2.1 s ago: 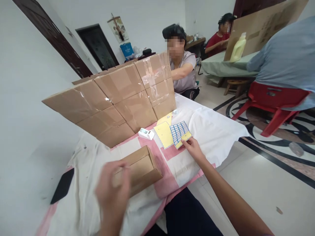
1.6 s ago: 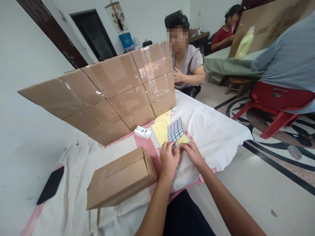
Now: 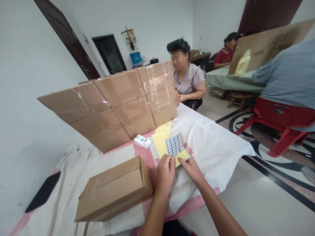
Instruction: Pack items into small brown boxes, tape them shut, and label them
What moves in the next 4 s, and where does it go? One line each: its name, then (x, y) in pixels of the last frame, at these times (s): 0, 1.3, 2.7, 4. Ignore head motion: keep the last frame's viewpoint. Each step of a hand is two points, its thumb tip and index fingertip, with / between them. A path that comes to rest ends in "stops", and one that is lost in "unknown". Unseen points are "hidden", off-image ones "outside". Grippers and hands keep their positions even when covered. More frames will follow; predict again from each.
small brown cardboard box: (115, 190) (115, 190) (102, 196) (187, 109)
sheet of blue-bordered labels: (177, 148) (183, 151) stops
small label sticker: hidden (151, 179) (133, 198) hidden
left hand: (172, 158)/(175, 162) outside (113, 224)/(110, 195) (140, 214)/(138, 193)
right hand: (178, 157)/(177, 159) (150, 178)/(149, 180) (129, 228)/(134, 190) (184, 119)/(196, 107)

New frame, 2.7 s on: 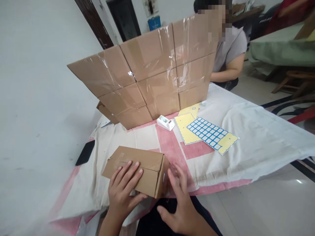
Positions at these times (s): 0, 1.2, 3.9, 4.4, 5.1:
small brown cardboard box: (138, 170) (227, 89) hidden hidden hidden
small brown cardboard box: (105, 112) (105, 112) hidden (142, 166) (138, 166)
white printed snack packet: hidden hidden hidden (111, 132) (146, 152)
left hand: (147, 195)/(142, 169) (165, 188)/(163, 170) unknown
right hand: (161, 201)/(166, 170) (220, 101)/(241, 86) (146, 191)/(135, 186) (172, 160)/(164, 152) (171, 161)/(170, 146)

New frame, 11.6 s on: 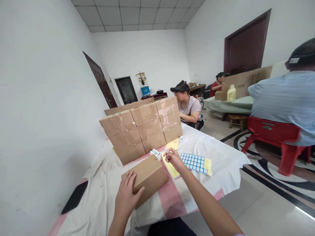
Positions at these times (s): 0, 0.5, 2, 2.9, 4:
strip of clear tape: (163, 154) (151, 193) (133, 171) (133, 170) (135, 169)
left hand: (141, 185)/(136, 174) (147, 192)/(146, 183) (124, 174)/(122, 171) (125, 172)/(122, 167) (129, 173)/(128, 163)
right hand: (166, 152)/(169, 152) (152, 194)/(155, 193) (143, 168)/(139, 165) stops

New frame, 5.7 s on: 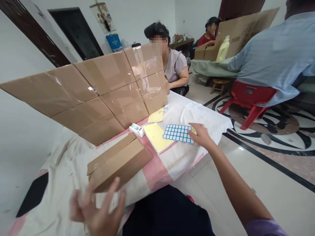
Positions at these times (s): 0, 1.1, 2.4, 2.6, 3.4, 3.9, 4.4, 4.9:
sheet of blue-bordered labels: (180, 134) (184, 145) (185, 137) (182, 128) (182, 125) stops
small label sticker: hidden hidden (160, 171) (158, 173) (162, 187) (154, 150) (139, 156) (142, 155)
left hand: (127, 189)/(122, 177) (176, 162)/(173, 156) (160, 171)/(166, 171) (159, 171)/(163, 173) (156, 181)/(158, 182) (101, 172)/(99, 159) stops
right hand: (186, 132)/(184, 126) (184, 163)/(185, 163) (184, 148)/(185, 151) (181, 131)/(180, 134) (167, 175)/(166, 178) (156, 149)/(155, 149) (143, 157)/(138, 155) (146, 164)/(139, 158)

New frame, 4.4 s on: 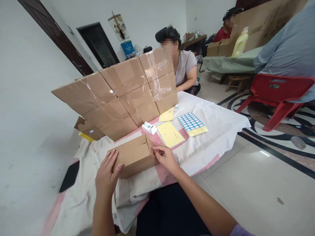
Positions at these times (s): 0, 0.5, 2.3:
small brown cardboard box: (133, 157) (136, 157) (173, 90)
small label sticker: (152, 149) (154, 148) (177, 93)
left hand: (120, 163)/(118, 151) (120, 163)/(119, 152) (124, 174)/(128, 176)
right hand: (155, 151)/(150, 149) (158, 158)/(151, 152) (158, 113)/(162, 99)

